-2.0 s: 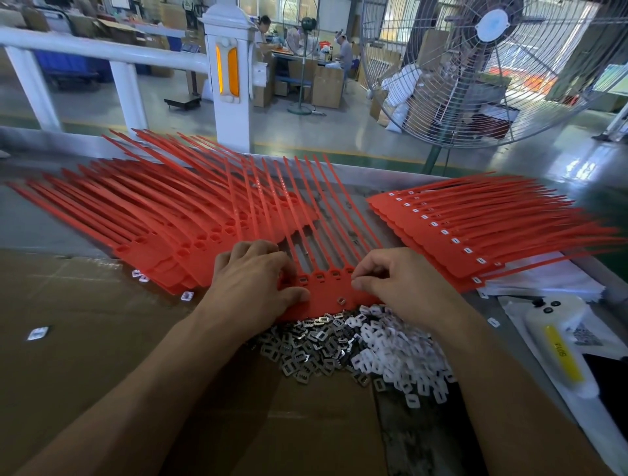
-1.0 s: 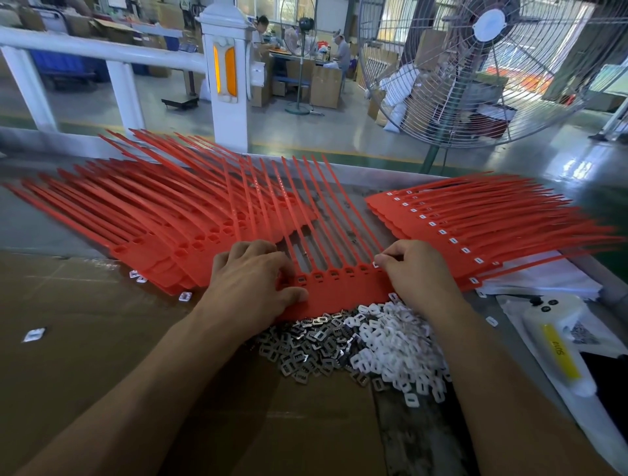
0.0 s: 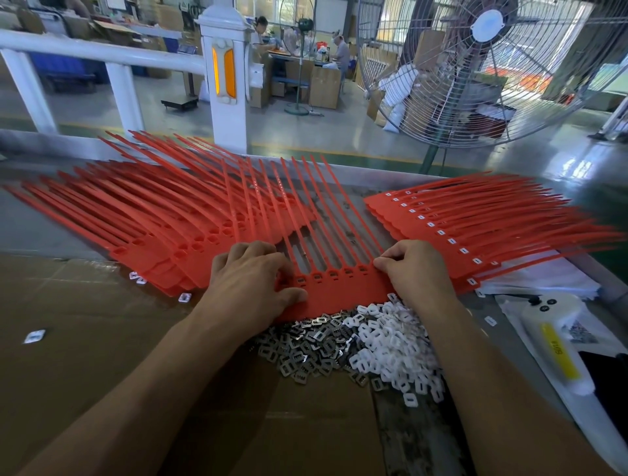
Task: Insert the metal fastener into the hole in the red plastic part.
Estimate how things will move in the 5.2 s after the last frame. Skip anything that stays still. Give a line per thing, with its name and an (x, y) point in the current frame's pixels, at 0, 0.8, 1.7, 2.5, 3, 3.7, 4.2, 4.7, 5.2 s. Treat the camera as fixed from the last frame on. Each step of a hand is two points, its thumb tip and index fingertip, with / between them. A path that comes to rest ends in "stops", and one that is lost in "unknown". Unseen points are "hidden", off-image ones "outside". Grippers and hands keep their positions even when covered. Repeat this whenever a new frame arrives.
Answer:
small metal fastener: hidden hidden hidden (340, 297) (332, 300) (348, 266) (397, 256) (389, 257) (389, 258)
right hand: (375, 257)/(377, 260) (331, 323)/(332, 317) (329, 316)/(332, 312) (339, 294)/(339, 298) (334, 303)/(332, 299) (353, 262)/(348, 266) (401, 256)/(394, 249) (391, 257)/(384, 252) (393, 256)/(386, 251)

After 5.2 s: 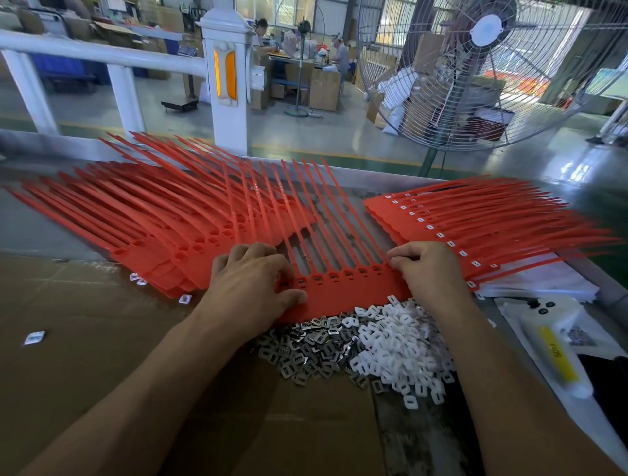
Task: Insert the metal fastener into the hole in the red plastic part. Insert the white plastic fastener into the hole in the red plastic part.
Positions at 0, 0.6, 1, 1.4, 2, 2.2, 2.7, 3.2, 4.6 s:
white plastic fastener: (392, 299) (392, 299) (392, 299) (392, 299) (392, 299) (386, 292) (369, 271) (331, 275) (247, 284)
left hand: (311, 288)/(298, 269) (310, 289)/(299, 269) (311, 289)/(299, 269) (311, 288)/(299, 268) (311, 289)/(300, 270) (311, 288)/(300, 269) (309, 265)/(307, 248) (331, 282)/(334, 267) (251, 263)/(230, 283)
right hand: (393, 258)/(386, 254) (392, 258)/(388, 256) (393, 257)/(390, 258) (405, 262)/(388, 260) (383, 288)/(397, 294) (384, 295)/(394, 300) (369, 263)/(368, 272) (334, 269)/(326, 254) (354, 292)/(357, 296)

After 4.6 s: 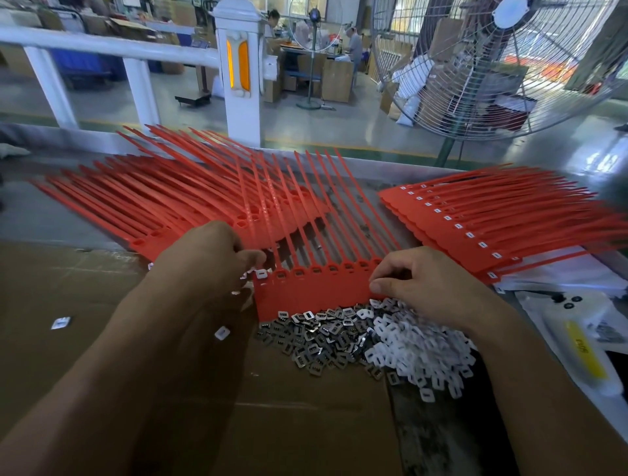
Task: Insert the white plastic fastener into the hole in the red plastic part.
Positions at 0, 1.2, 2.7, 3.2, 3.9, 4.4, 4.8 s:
white plastic fastener: hidden hidden (378, 301) (376, 305) (334, 266) (288, 273) (286, 278)
left hand: (265, 253)/(245, 273) (264, 275)/(248, 289) (268, 271)/(258, 294) (277, 261)/(261, 287) (273, 259)/(264, 282) (268, 261)/(262, 283) (267, 262)/(261, 285)
right hand: (368, 283)/(371, 287) (368, 299)/(370, 296) (378, 285)/(371, 291) (369, 299)/(371, 294) (336, 266)/(330, 261) (286, 266)/(278, 264) (286, 268)/(275, 268)

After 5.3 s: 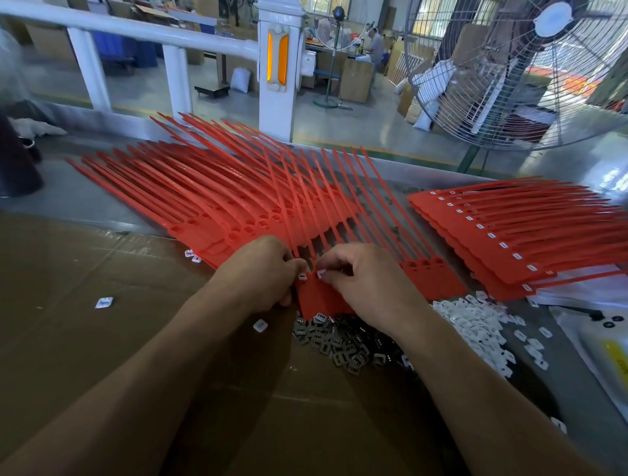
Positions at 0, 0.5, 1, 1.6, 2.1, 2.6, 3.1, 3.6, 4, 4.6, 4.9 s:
white plastic fastener: hidden hidden hidden hidden hidden hidden (372, 277) (348, 265) (339, 269) stops
right hand: (322, 269)/(312, 266) (322, 271)/(314, 264) (335, 270)/(318, 264) (327, 282)/(312, 272) (393, 292)/(391, 295) (387, 316)/(395, 313) (370, 273)/(368, 273) (346, 257)/(347, 265) (339, 254)/(338, 263) (338, 254)/(338, 261) (333, 260)/(337, 262)

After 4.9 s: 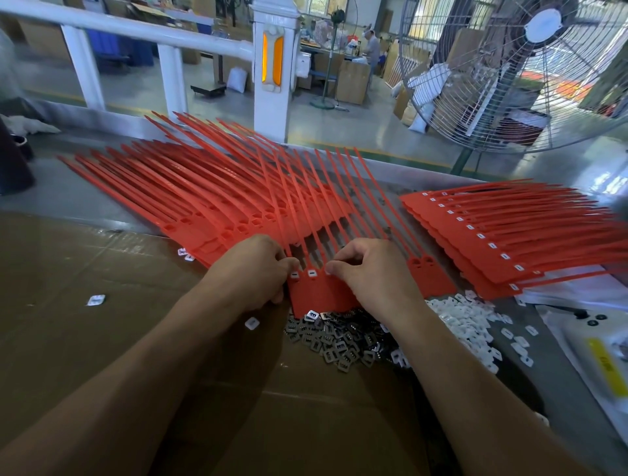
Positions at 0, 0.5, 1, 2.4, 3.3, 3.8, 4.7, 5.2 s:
white plastic fastener: hidden hidden hidden (356, 262) (345, 270) stops
right hand: (325, 260)/(329, 262) (336, 274)/(321, 269) (357, 291)/(341, 279) (355, 259)/(356, 263) (341, 262)/(344, 264) (356, 271)/(334, 265) (395, 282)/(393, 285) (392, 308)/(392, 301)

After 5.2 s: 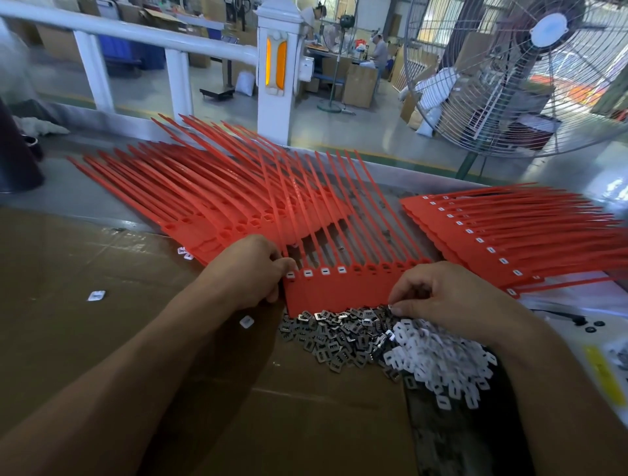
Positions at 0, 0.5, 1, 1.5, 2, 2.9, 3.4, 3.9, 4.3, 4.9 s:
white plastic fastener: (391, 307) (389, 286) (368, 265) (358, 269) stops
white plastic fastener: hidden hidden hidden hidden hidden hidden (401, 302) (400, 289) (382, 266) (371, 267)
right hand: (388, 309)/(387, 302) (389, 285)/(387, 290) (371, 260)/(365, 264) (358, 260)/(351, 259) (380, 264)/(359, 257) (383, 271)/(362, 259) (401, 299)/(401, 298) (397, 282)/(400, 291) (383, 267)/(379, 261) (371, 265)/(365, 259)

